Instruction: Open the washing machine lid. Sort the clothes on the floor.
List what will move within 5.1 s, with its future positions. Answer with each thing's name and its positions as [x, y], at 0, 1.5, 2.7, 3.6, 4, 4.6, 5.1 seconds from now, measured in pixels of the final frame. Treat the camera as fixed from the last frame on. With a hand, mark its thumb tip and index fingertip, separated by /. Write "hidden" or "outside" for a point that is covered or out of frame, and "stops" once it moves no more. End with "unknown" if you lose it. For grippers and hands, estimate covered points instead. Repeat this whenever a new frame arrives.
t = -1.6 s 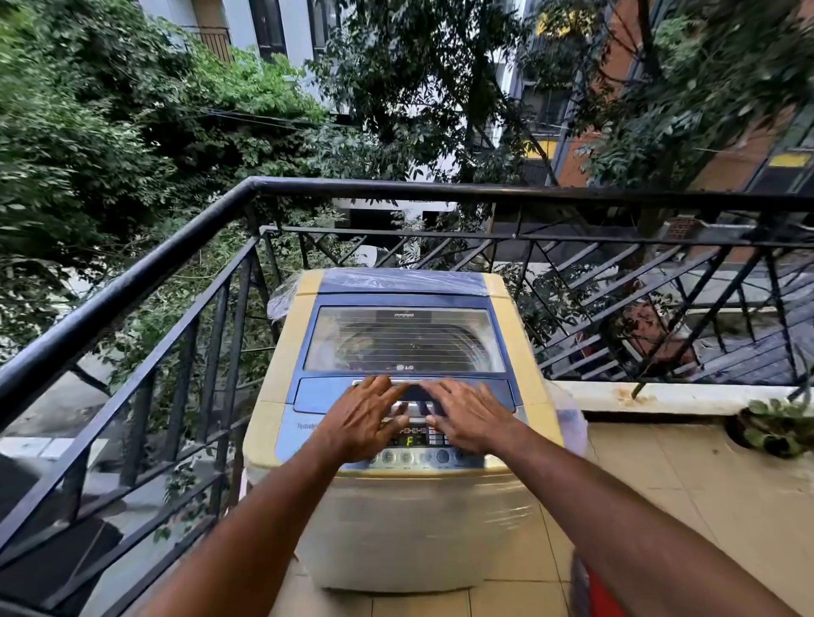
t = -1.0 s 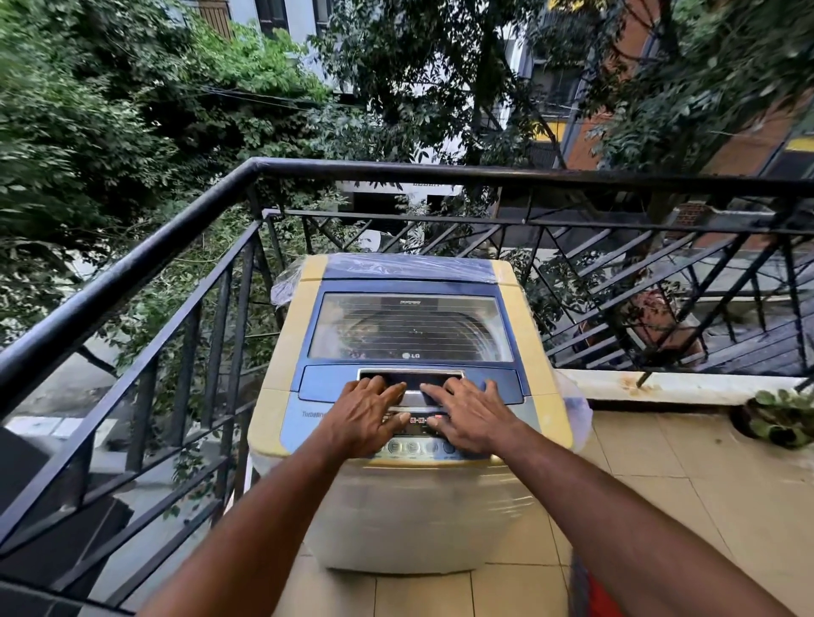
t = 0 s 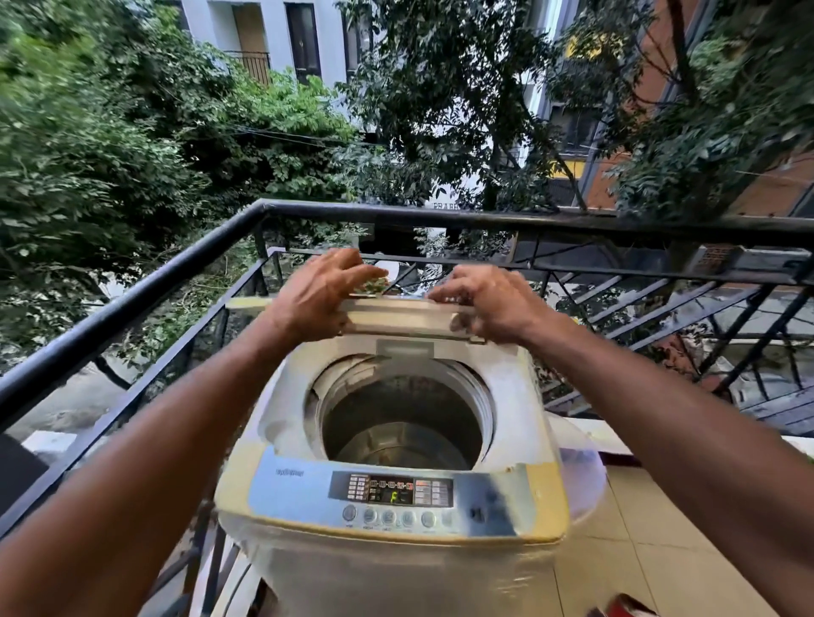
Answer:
washing machine lid: [397, 313] [404, 263] [402, 265] [402, 265] [402, 265] hidden hidden
left hand: [351, 324]/[380, 272] [386, 241]/[390, 180] [396, 296]/[390, 226] [505, 460]/[509, 396] [712, 586]/[725, 515] outside outside
right hand: [450, 326]/[430, 293] [470, 234]/[445, 181] [446, 294]/[459, 226] [526, 502]/[548, 426] outside/[756, 566] outside outside

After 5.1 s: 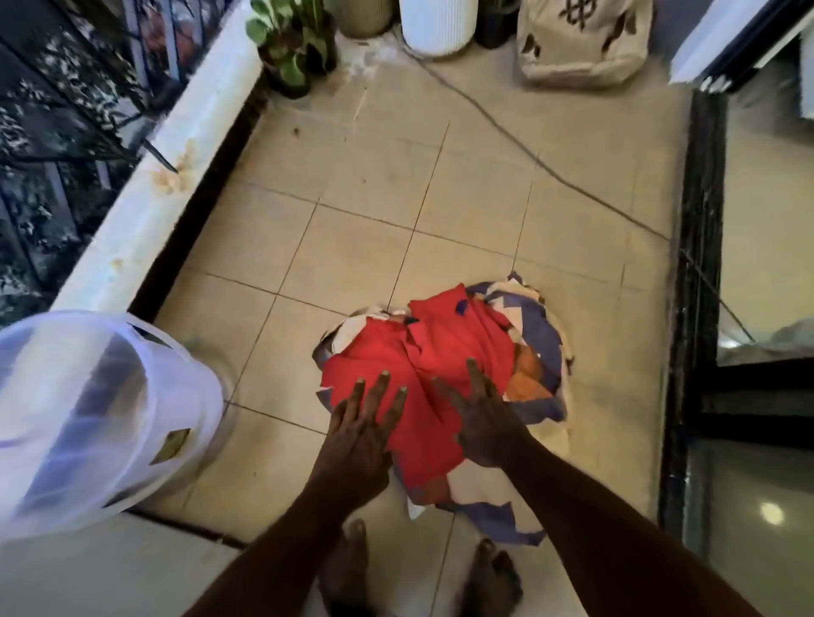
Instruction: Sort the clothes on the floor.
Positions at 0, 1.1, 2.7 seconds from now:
red garment: [420, 375] [470, 327] [233, 297]
left hand: [396, 451]/[400, 385] [504, 390]/[423, 324] [384, 425]/[359, 385]
right hand: [455, 426]/[434, 372] [531, 310]/[522, 299] [448, 451]/[477, 399]

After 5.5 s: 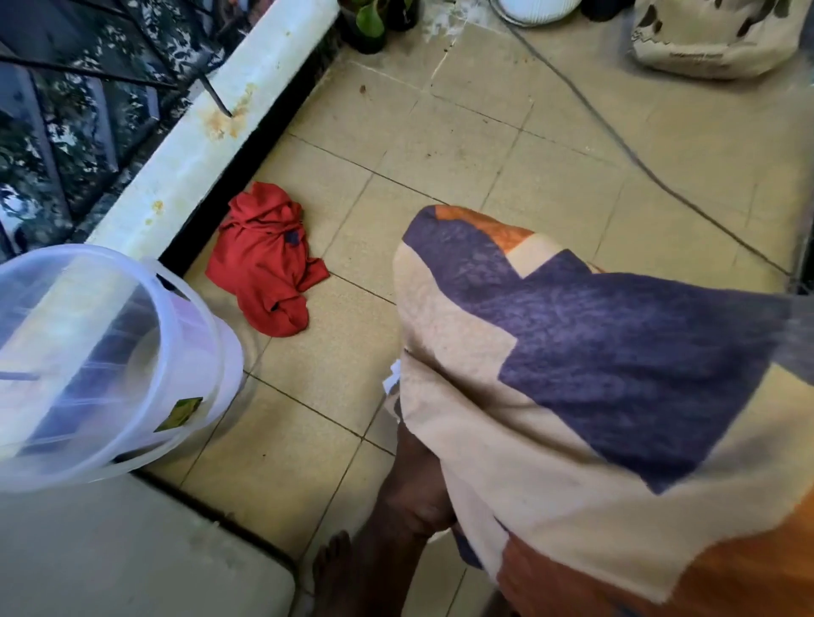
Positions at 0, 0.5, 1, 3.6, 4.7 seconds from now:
purple, orange and beige patterned sheet: hidden hidden [183, 148] [401, 290] [401, 290]
white cloth: hidden [459, 471] [459, 471] outside [733, 442]

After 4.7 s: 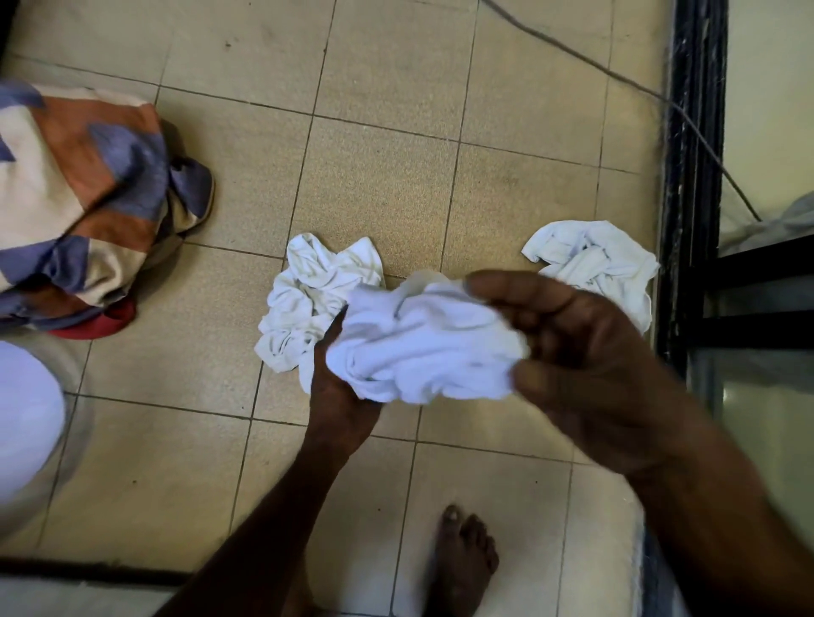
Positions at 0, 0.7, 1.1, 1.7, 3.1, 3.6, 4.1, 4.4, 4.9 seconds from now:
white cloth: [426, 343] [538, 283] [688, 234] [600, 284] hidden hidden hidden hidden hidden
crumpled white garment: [312, 299] [312, 299] [312, 299] [312, 299] hidden [608, 265] stops
left hand: [388, 355]/[386, 352] [450, 292]/[449, 275] [361, 366]/[363, 340] [375, 357]/[362, 331] unknown
right hand: [511, 376]/[480, 284] [597, 327]/[572, 306] [713, 295]/[725, 265] [493, 365]/[495, 348] unknown

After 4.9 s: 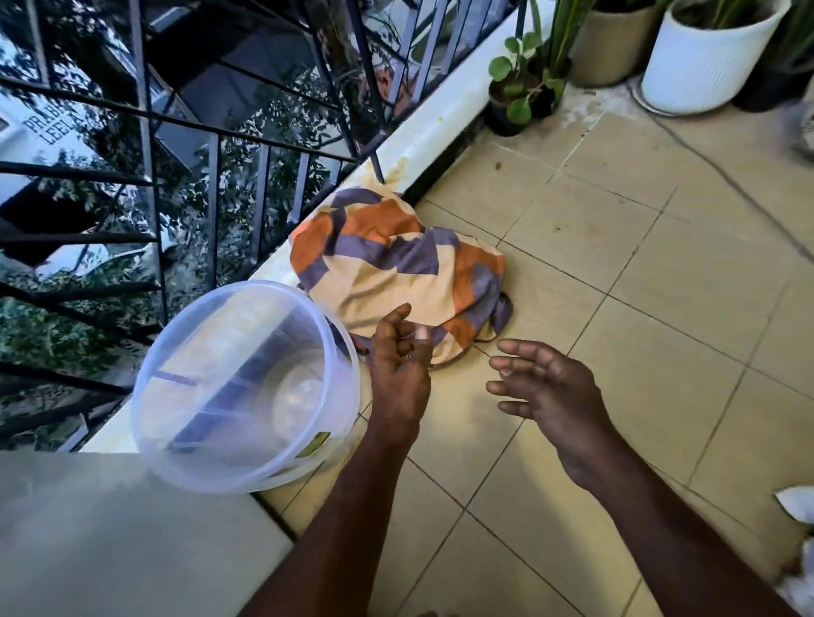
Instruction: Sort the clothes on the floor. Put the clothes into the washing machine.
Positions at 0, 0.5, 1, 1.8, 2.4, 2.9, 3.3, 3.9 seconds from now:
purple, orange and beige patterned sheet: [397, 274] [397, 274] [397, 274] [397, 274] [397, 274] [397, 274] [397, 274] [416, 292]
left hand: [422, 331]/[410, 309] [615, 378]/[597, 349] outside outside [644, 363]/[609, 303] [409, 283]/[379, 248] [396, 282]/[342, 245] [444, 281]/[442, 267]
right hand: [502, 371]/[498, 343] [698, 424]/[716, 392] outside outside [802, 386]/[808, 344] [446, 279]/[458, 228] [421, 312]/[430, 247] [468, 262]/[471, 246]

